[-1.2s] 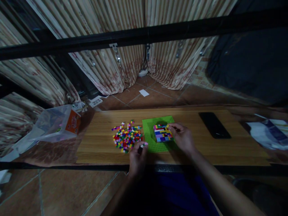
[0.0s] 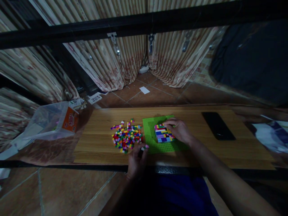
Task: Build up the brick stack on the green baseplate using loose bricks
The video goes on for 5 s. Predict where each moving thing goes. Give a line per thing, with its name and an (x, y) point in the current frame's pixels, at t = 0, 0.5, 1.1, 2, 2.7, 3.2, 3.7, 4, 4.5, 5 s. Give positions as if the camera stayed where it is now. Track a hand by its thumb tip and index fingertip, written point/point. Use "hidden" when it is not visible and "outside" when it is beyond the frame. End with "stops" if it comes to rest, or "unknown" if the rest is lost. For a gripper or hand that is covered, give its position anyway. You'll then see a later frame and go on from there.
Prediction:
small pale pink brick: hidden hidden hidden hidden hidden hidden (150, 145) (165, 135) (165, 128) (164, 127)
right hand: (165, 124)/(162, 127) (165, 125)/(162, 127) (165, 126)/(163, 125) (147, 147)/(143, 148) (149, 147)/(145, 148) (148, 148)/(144, 149) (150, 147)/(149, 146) (166, 137)/(164, 135) (166, 127)/(166, 128) (165, 127)/(165, 128)

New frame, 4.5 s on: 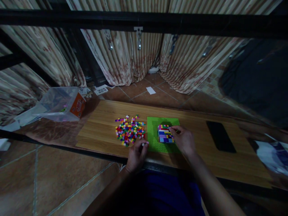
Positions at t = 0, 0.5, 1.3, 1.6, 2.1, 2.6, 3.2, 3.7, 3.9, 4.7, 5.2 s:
small pink brick: hidden hidden hidden hidden hidden hidden hidden (155, 138) (167, 130) (167, 126) (167, 125)
right hand: (171, 128)/(170, 130) (169, 128)/(168, 129) (169, 127)/(169, 128) (168, 127)/(169, 127) (167, 127)/(168, 128) (163, 131)/(162, 132) (149, 142)/(147, 145) (156, 138)/(154, 138) (168, 131)/(166, 130) (168, 125)/(164, 125) (168, 124)/(165, 123)

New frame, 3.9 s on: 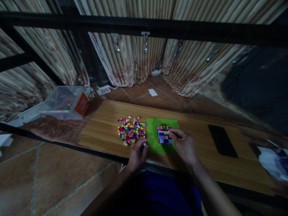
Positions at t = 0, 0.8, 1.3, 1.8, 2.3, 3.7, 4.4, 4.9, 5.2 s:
small orange brick: hidden hidden hidden hidden hidden (150, 145) (174, 132) (173, 127) (172, 128)
right hand: (170, 132)/(168, 132) (170, 127)/(166, 127) (170, 125)/(167, 125) (168, 127)/(168, 126) (168, 127)/(168, 127) (151, 145)/(148, 148) (175, 133)/(172, 132) (175, 127)/(173, 128) (172, 127)/(171, 130)

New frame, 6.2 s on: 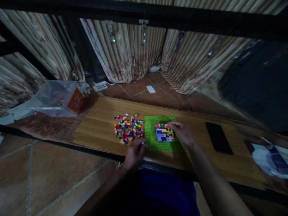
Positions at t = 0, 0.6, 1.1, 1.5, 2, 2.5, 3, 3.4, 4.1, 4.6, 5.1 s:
right hand: (169, 124)/(167, 125) (168, 124)/(166, 126) (167, 125)/(163, 127) (175, 125)/(170, 124) (146, 142)/(144, 142) (148, 142)/(144, 144) (168, 131)/(163, 129) (167, 129)/(164, 129) (167, 129)/(163, 131) (168, 126)/(166, 124) (165, 127)/(164, 125)

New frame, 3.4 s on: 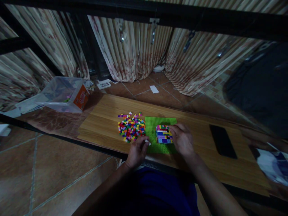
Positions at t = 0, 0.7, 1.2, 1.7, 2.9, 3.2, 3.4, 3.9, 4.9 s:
handful of small white and pink bricks: (148, 142) (148, 142) (148, 141) (148, 141) (148, 142) (148, 142) (149, 143) (157, 141) (163, 130)
left hand: (148, 143)/(150, 139) (148, 143)/(150, 139) (148, 143)/(150, 139) (148, 143)/(150, 139) (149, 143)/(150, 138) (149, 143)/(150, 139) (150, 143)/(151, 141) (158, 142)/(159, 137) (161, 139)/(162, 128)
right hand: (171, 129)/(167, 130) (171, 130)/(166, 132) (171, 126)/(170, 125) (168, 127)/(168, 125) (170, 127)/(167, 126) (170, 127)/(167, 126) (173, 128)/(170, 125) (161, 144)/(158, 141) (166, 129)/(165, 129)

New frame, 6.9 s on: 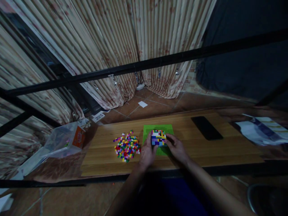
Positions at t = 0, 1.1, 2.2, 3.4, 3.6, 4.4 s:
small toy brick: hidden hidden (135, 142) (163, 130) stops
left hand: (156, 146)/(150, 132) (133, 160)/(117, 151) (137, 151)/(122, 144) (133, 149)/(122, 143) stops
right hand: (165, 140)/(165, 135) (142, 154)/(139, 153) (135, 143)/(134, 143) (163, 130)/(163, 130) stops

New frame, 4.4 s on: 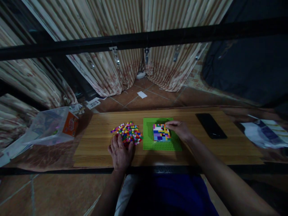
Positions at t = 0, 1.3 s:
right hand: (165, 126)/(165, 125) (142, 135)/(142, 136)

